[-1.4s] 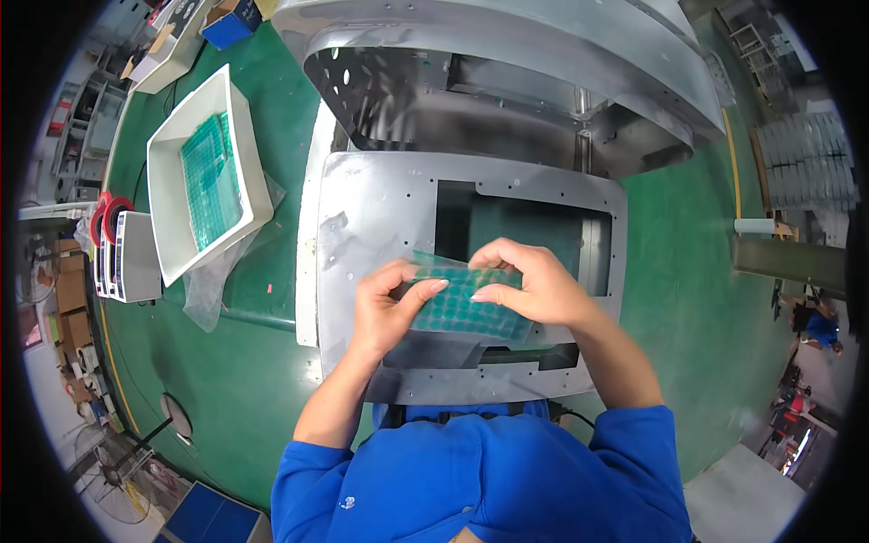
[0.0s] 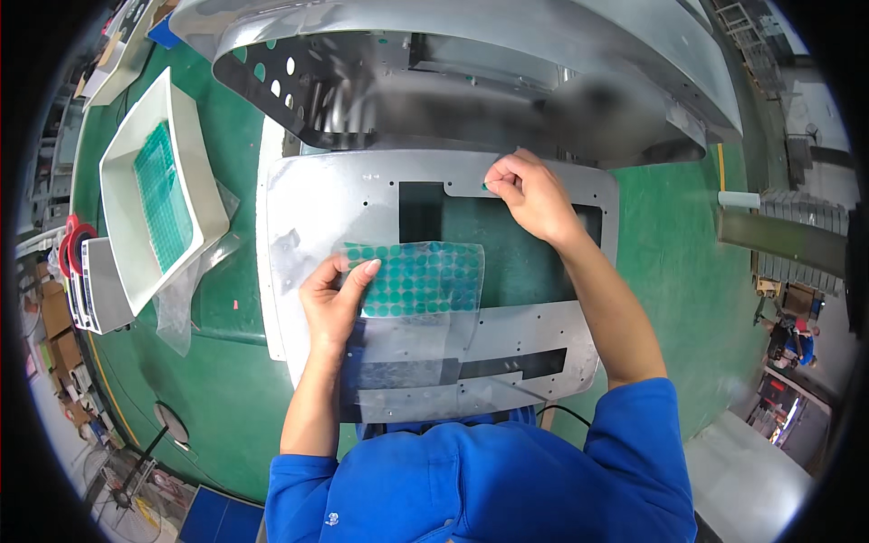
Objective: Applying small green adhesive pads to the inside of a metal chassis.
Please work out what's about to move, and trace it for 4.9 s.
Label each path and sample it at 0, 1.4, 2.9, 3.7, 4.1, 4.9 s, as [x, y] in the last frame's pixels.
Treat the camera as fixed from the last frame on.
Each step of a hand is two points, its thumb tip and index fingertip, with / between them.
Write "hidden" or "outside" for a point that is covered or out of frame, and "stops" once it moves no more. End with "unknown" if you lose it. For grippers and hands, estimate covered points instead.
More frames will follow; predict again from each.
clear sheet of green adhesive dots: [414, 288] [341, 398] [349, 365] [377, 414] [410, 400] [407, 387]
left hand: [373, 265]/[366, 265] [308, 378]/[298, 383] [309, 349]/[305, 348] [342, 392]/[334, 393] [382, 373]/[375, 371] [377, 364]/[367, 363]
right hand: [496, 186]/[495, 184] [364, 364]/[360, 355] [389, 244]/[392, 243] [418, 393]/[417, 383] [458, 385]/[460, 379] [484, 339]/[484, 335]

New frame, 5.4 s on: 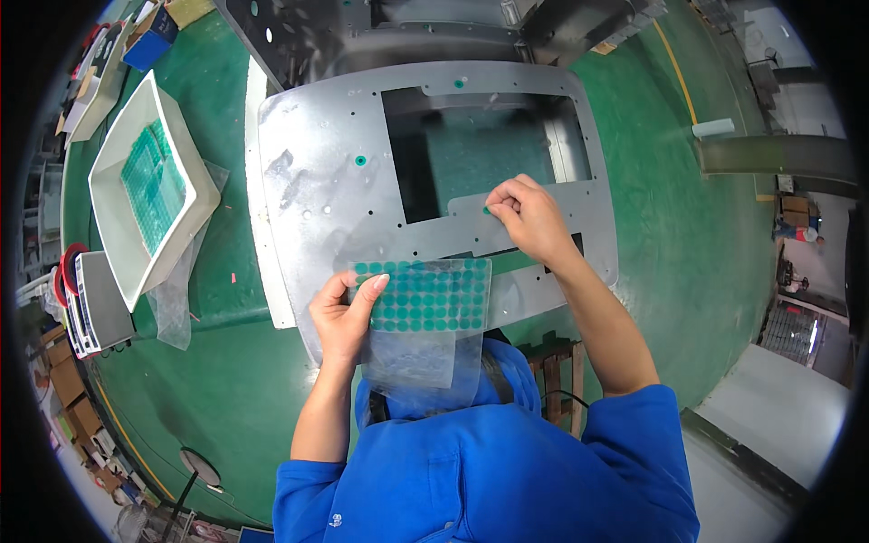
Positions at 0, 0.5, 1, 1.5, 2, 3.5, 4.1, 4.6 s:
clear sheet of green adhesive dots: [421, 301] [422, 299] [420, 322] [440, 342] [444, 351] [495, 368] [511, 369] [505, 353]
left hand: [379, 280]/[372, 280] [380, 279]/[372, 279] [385, 304]/[376, 304] [406, 321]/[400, 323] [404, 335]/[397, 336] [474, 344]/[471, 341] [493, 343]/[486, 344] [471, 332]/[465, 335]
right hand: [497, 208]/[496, 206] [495, 207]/[496, 205] [454, 274]/[451, 259] [469, 292]/[469, 290] [486, 228]/[487, 230] [506, 337]/[511, 335] [519, 339]/[523, 332] [546, 274]/[545, 272]

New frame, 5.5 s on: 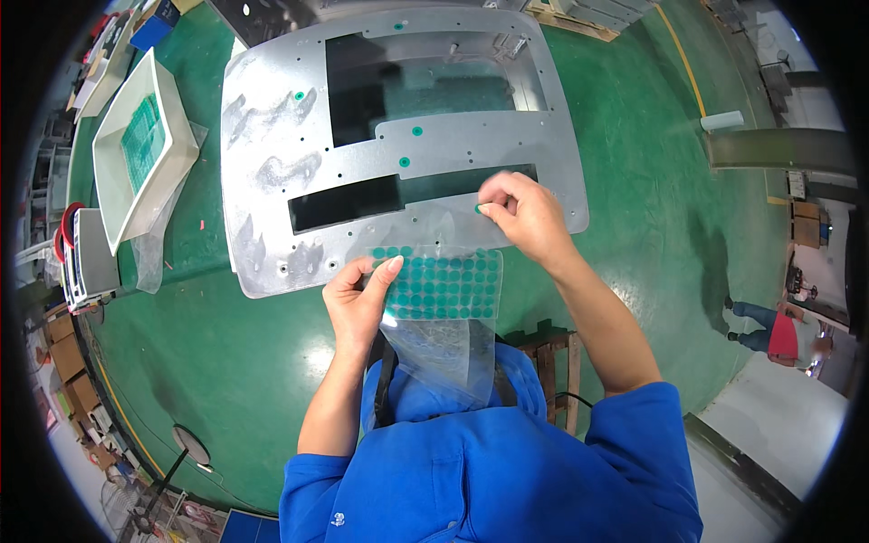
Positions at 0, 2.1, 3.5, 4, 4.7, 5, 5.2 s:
clear sheet of green adhesive dots: [437, 291] [425, 116] [203, 247] [230, 292] [158, 195] [150, 158] [166, 157]
silver metal chassis: [401, 141] [401, 141] [399, 134] [386, 178] [406, 74] [398, 60] [394, 77]
small green adhesive pad: [478, 209] [486, 184] hidden hidden hidden hidden hidden
left hand: [395, 263]/[390, 265] [397, 82]/[388, 91] [162, 253]/[170, 260] [171, 293]/[177, 285] [195, 123]/[195, 120] [204, 144]/[199, 139] [213, 151]/[211, 148]
right hand: [486, 208]/[491, 203] [548, 93]/[549, 93] [395, 215]/[410, 201] [351, 149]/[414, 152] [586, 103]/[570, 91] [580, 94]/[565, 83] [577, 89]/[563, 77]

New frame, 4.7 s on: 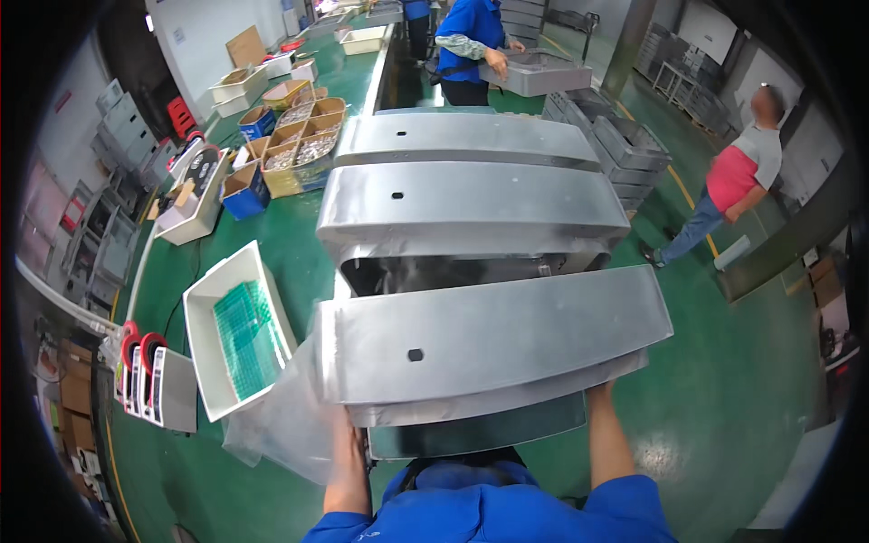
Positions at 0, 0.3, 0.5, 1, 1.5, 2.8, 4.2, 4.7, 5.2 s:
clear sheet of green adhesive dots: [292, 414] [260, 354] [271, 354] [264, 260] hidden [612, 455] [489, 434] [472, 433] [486, 436]
silver metal chassis: [489, 346] [482, 320] [479, 331] [474, 241] [477, 294] stops
silver metal chassis: [472, 210] [470, 211] [478, 213] [480, 151] hidden [546, 221] hidden hidden hidden
silver metal chassis: [464, 140] [468, 139] [476, 137] [485, 97] hidden [550, 185] hidden hidden hidden
left hand: [328, 369]/[323, 360] [313, 362]/[306, 353] [317, 365]/[313, 359] [308, 275]/[309, 270] [548, 351]/[546, 340] [588, 446]/[581, 447] [470, 422]/[464, 426] [460, 422]/[458, 420] [466, 423]/[462, 433]
right hand: [617, 348]/[605, 335] [613, 344]/[602, 331] [610, 339]/[600, 327] [582, 278]/[572, 266] [555, 505]/[552, 505] unknown

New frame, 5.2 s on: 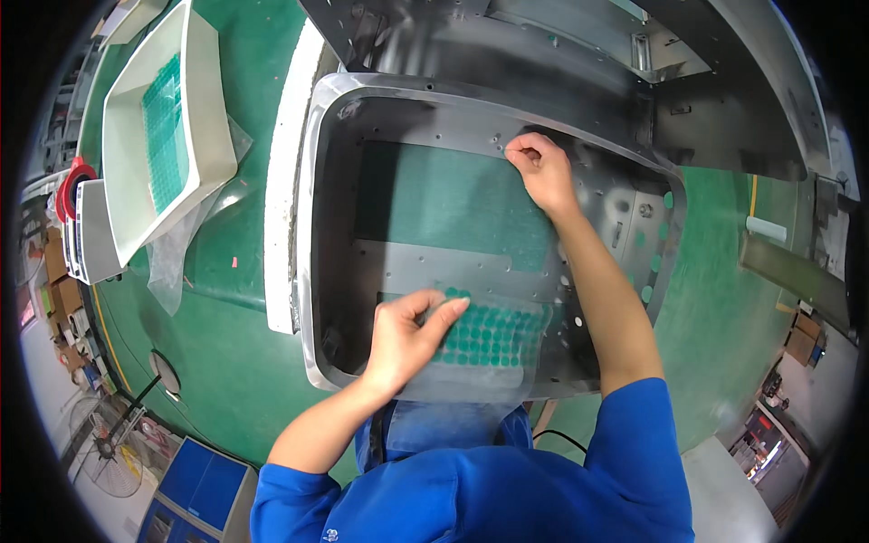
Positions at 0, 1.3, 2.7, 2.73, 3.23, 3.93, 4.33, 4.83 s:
clear sheet of green adhesive dots: [486, 337] [495, 331] [511, 356] [510, 355] [505, 348] [474, 338] stops
left hand: [461, 306]/[449, 316] [466, 306]/[458, 315] [490, 321]/[488, 318] [490, 320]/[488, 317] [489, 311]/[485, 309] [428, 300]/[425, 303] stops
right hand: [510, 151]/[512, 147] [505, 147]/[503, 148] [521, 321]/[517, 309] [520, 320]/[517, 309] [518, 310]/[521, 302] [569, 220]/[568, 218] stops

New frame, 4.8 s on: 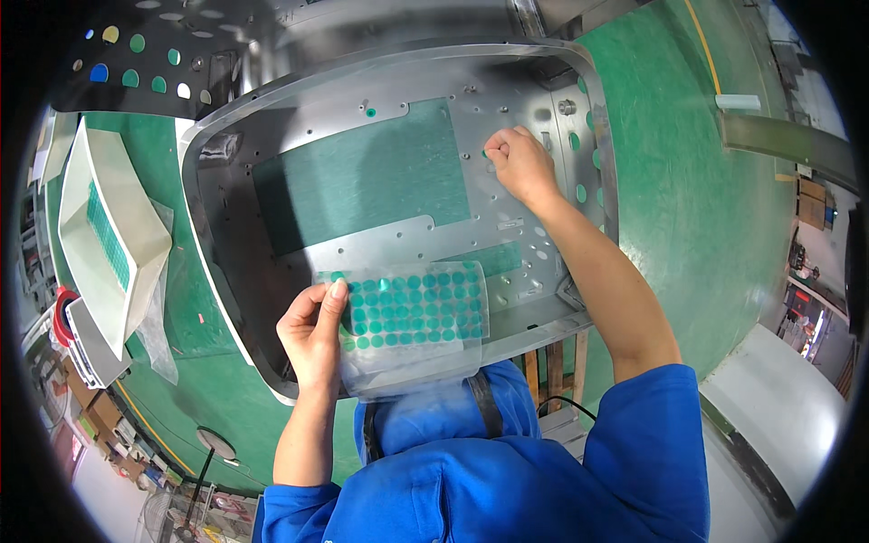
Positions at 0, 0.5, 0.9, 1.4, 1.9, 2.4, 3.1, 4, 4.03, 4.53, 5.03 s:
clear sheet of green adhesive dots: [407, 310] [400, 343] [404, 464] [428, 478] [435, 424] [434, 405] hidden [428, 415] [427, 416] [407, 429] [401, 432]
small green adhesive pad: hidden hidden hidden hidden hidden [413, 212] [412, 214] [393, 245] stops
left hand: [340, 286]/[344, 289] [325, 334]/[326, 338] [358, 453]/[356, 449] [397, 462]/[394, 461] [391, 413]/[391, 411] [390, 399]/[388, 395] unknown
right hand: [491, 152]/[494, 150] [452, 186]/[452, 164] [397, 441]/[388, 426] [401, 457]/[396, 450] [407, 345]/[405, 344] [415, 217]/[415, 215] [414, 217]/[413, 216] [403, 263]/[398, 245] [412, 325]/[398, 300] [433, 420]/[426, 407] [445, 398]/[432, 391]

